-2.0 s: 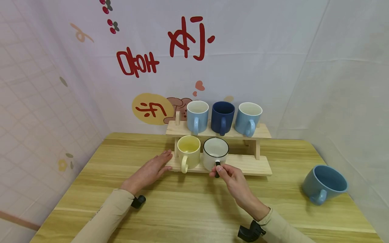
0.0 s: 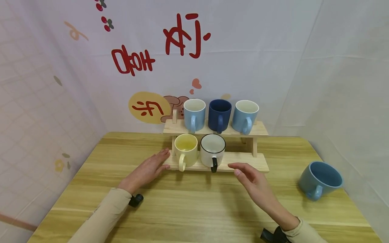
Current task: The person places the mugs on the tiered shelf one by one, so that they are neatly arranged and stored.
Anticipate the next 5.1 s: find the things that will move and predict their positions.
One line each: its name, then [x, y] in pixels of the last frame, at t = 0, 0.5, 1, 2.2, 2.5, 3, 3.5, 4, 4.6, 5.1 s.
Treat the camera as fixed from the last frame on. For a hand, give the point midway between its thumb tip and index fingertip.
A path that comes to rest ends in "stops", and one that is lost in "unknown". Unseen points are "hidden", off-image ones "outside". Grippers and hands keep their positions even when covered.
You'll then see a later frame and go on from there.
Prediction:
large teal-blue mug: [320, 180] [320, 180] [320, 180] [320, 180] [320, 178] [320, 177] [317, 170] [309, 164] [292, 160] [275, 157]
right hand: [233, 169] [270, 173] [308, 182] unknown

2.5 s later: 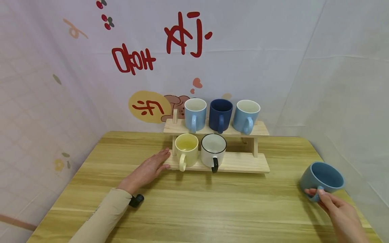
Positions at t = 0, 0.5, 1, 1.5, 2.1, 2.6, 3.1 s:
large teal-blue mug: [322, 180] [322, 178] [320, 171] [312, 165] [295, 161] [277, 158] [262, 157]
right hand: [314, 192] [316, 193] [318, 188] [314, 184] [297, 181] [281, 178] [266, 175]

